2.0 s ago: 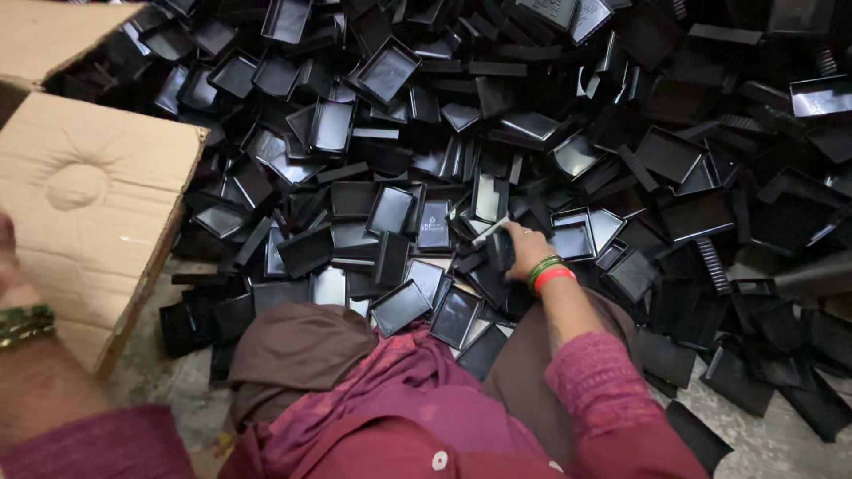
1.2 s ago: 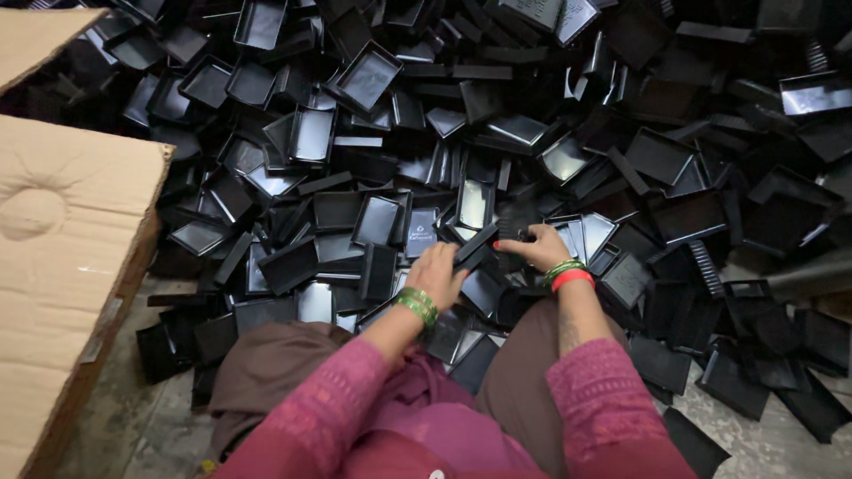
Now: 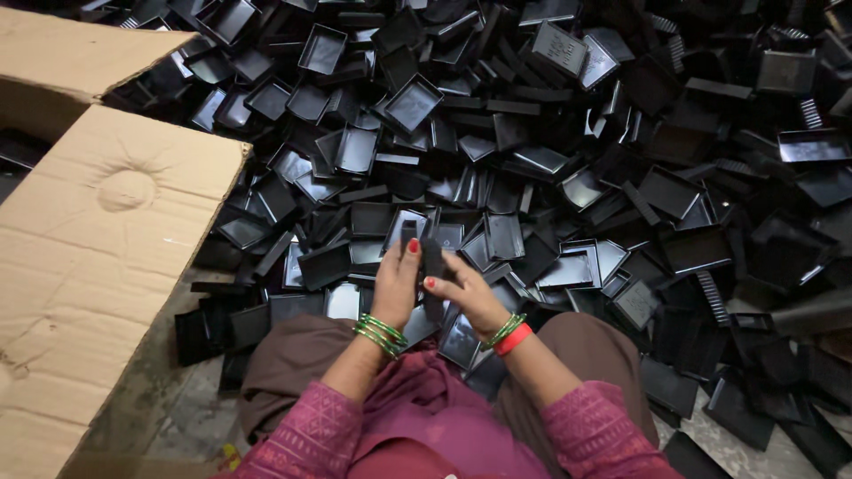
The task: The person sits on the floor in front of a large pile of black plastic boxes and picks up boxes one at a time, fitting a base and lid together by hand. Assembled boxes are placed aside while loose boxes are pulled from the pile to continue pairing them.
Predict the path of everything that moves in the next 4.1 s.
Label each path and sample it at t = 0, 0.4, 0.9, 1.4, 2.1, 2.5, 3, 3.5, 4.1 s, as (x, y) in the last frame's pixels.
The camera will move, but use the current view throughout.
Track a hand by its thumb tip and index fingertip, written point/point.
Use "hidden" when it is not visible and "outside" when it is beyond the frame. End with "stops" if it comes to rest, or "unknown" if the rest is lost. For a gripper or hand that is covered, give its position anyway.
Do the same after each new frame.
black ribbed plastic box half: (433, 266) (430, 265) (424, 278) (277, 206) hidden hidden hidden hidden hidden
black plastic box tray: (411, 250) (420, 260) (421, 275) (283, 204) hidden hidden hidden hidden hidden
glossy black plastic box tray: hidden hidden hidden hidden (435, 297) (387, 324) (367, 297) (398, 281) (398, 280)
black plastic box lid: hidden hidden hidden hidden (469, 222) (461, 231) (429, 229) (407, 268) (406, 268)
left hand: (413, 248)/(416, 243) (408, 255)/(428, 262) (406, 253)/(398, 267) (312, 212)/(282, 219) (409, 245)/(434, 261) (365, 280)/(405, 304) (334, 263)/(381, 271) (372, 253)/(413, 259) (371, 251)/(414, 254)
right hand: (430, 282)/(426, 248) (427, 279)/(431, 247) (434, 279)/(424, 275) (451, 261)/(456, 249) (451, 264)/(450, 257) (438, 259)/(446, 233) (444, 232)/(440, 222) (391, 285)/(415, 246) (397, 282)/(414, 239)

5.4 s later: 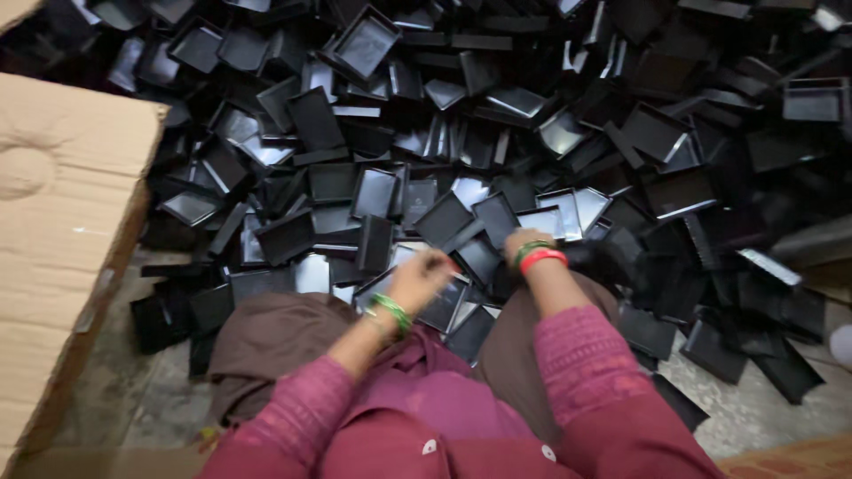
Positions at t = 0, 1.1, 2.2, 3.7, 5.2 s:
glossy black plastic box tray: (442, 303) (398, 259) (369, 241) (366, 244) hidden
black ribbed plastic box half: hidden (617, 216) (438, 191) (379, 235) hidden
left hand: (452, 263)/(448, 257) (360, 217)/(418, 233) (316, 204)/(380, 208) (340, 212)/(354, 213) unknown
right hand: (514, 282)/(519, 251) (582, 214)/(623, 215) (433, 209)/(445, 155) (373, 255)/(370, 206) (601, 199)/(629, 192)

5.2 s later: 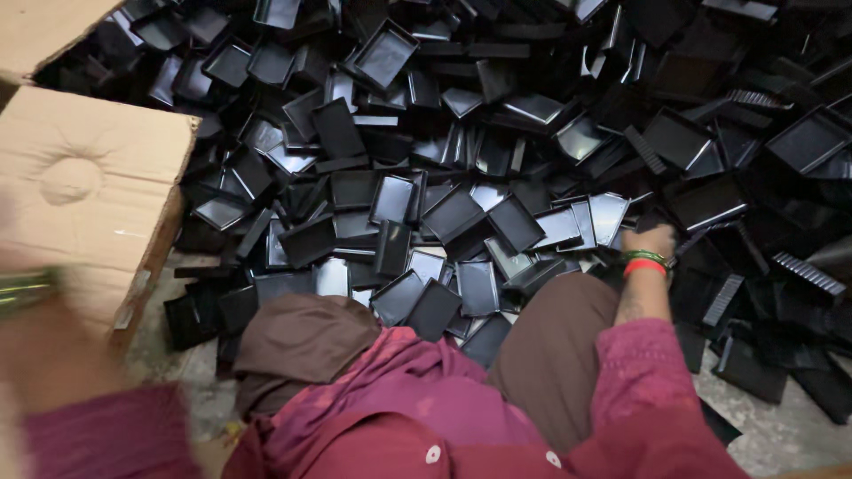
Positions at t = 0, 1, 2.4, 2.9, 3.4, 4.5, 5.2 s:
black plastic box tray: (477, 287) (470, 250) (417, 252) hidden hidden hidden hidden
black plastic box lid: (651, 224) (568, 194) (425, 246) hidden hidden hidden hidden
black plastic box tray: hidden hidden hidden hidden (467, 330) (477, 336) (443, 246)
black ribbed plastic box half: hidden hidden hidden hidden (587, 246) (478, 286) (465, 230)
right hand: (626, 212)/(656, 204) (544, 213)/(568, 173) (429, 256)/(431, 250) (611, 259)/(635, 239) (585, 252)/(600, 243) (496, 296)/(491, 279) (471, 246)/(476, 215)

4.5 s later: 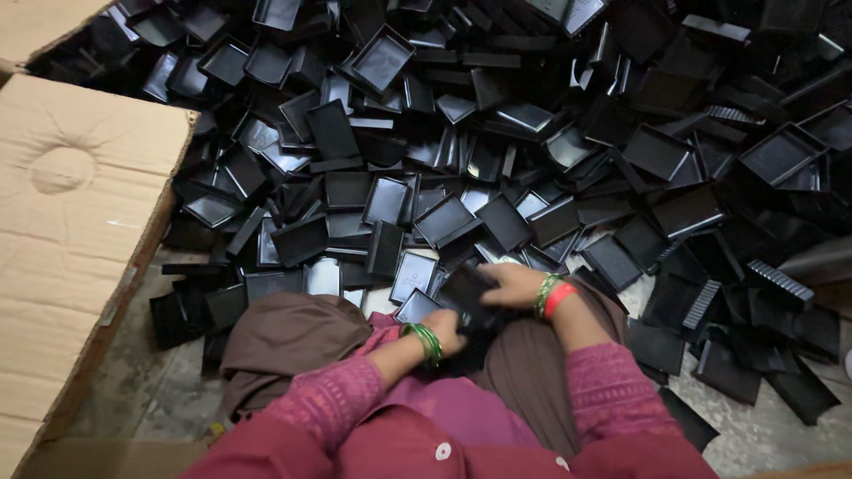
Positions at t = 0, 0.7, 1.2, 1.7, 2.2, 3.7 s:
black plastic box tray: (466, 339) (435, 247) (409, 237) (422, 250) (401, 274) hidden
black ribbed plastic box half: (467, 289) (456, 233) (443, 245) (427, 247) (407, 272) hidden
left hand: (466, 336)/(456, 323) (451, 263)/(427, 234) (419, 233)/(405, 215) (409, 231)/(422, 234) (399, 247)/(381, 256) (397, 219)/(375, 238)
right hand: (485, 299)/(480, 283) (461, 248)/(467, 219) (458, 231)/(440, 207) (436, 246)/(433, 213) (418, 283)/(418, 253) (420, 263)/(432, 243)

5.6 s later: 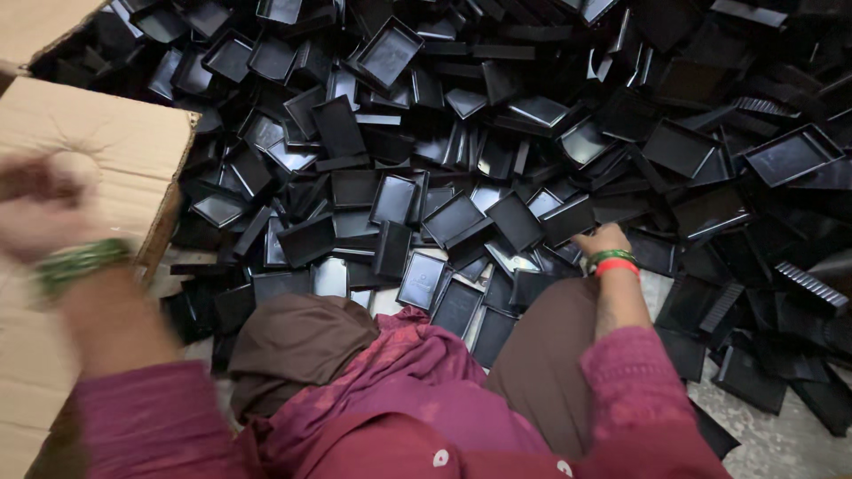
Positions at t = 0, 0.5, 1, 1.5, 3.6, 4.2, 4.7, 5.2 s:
black ribbed plastic box half: hidden (572, 231) (542, 188) (468, 203) hidden hidden hidden hidden
black plastic box tray: (567, 220) (555, 205) (525, 194) (451, 213) hidden hidden hidden hidden
black plastic box lid: hidden hidden hidden hidden (545, 241) (645, 200) (600, 211) (446, 250)
black plastic box tray: hidden hidden hidden hidden hidden (465, 301) (454, 291) (426, 250)
left hand: (94, 140)/(66, 149) (527, 247)/(532, 185) (549, 206)/(514, 167) (454, 220)/(459, 207) (151, 70)/(109, 48) (473, 356)/(494, 311) (469, 332)/(472, 298) (402, 217)/(438, 221)
right hand: (565, 233)/(589, 232) (559, 222)/(588, 209) (536, 198)/(548, 183) (470, 223)/(470, 185) (535, 255)/(562, 218) (640, 187)/(651, 180) (567, 217)/(631, 204) (441, 280)/(456, 240)

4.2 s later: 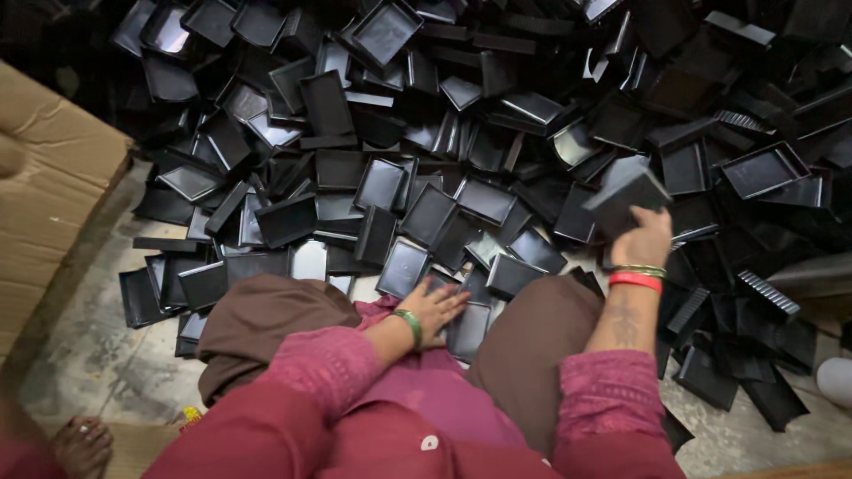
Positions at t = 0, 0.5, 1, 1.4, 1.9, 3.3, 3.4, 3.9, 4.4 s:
black plastic box lid: (626, 202) (580, 210) (430, 238) (419, 232) (411, 231) hidden hidden hidden hidden
black plastic box tray: (443, 290) (434, 280) (409, 236) (405, 239) (405, 237) hidden hidden hidden hidden
black plastic box tray: hidden hidden hidden hidden hidden (432, 292) (432, 292) (441, 274) (380, 269)
black ribbed plastic box half: hidden hidden hidden hidden hidden (596, 209) (580, 211) (509, 202) (412, 257)
left hand: (448, 345)/(471, 301) (446, 321)/(451, 287) (388, 202)/(423, 208) (359, 206)/(419, 211) (374, 207)/(427, 215) (384, 233)/(378, 224) (429, 289)/(426, 273) (445, 255)/(444, 253) (352, 217)/(390, 244)
right hand: (622, 189)/(633, 183) (549, 213)/(610, 205) (424, 268)/(440, 229) (410, 236)/(431, 191) (409, 235)/(417, 191) (565, 236)/(595, 179) (565, 238)/(593, 176) (500, 227)/(522, 197) (563, 215)/(600, 212)

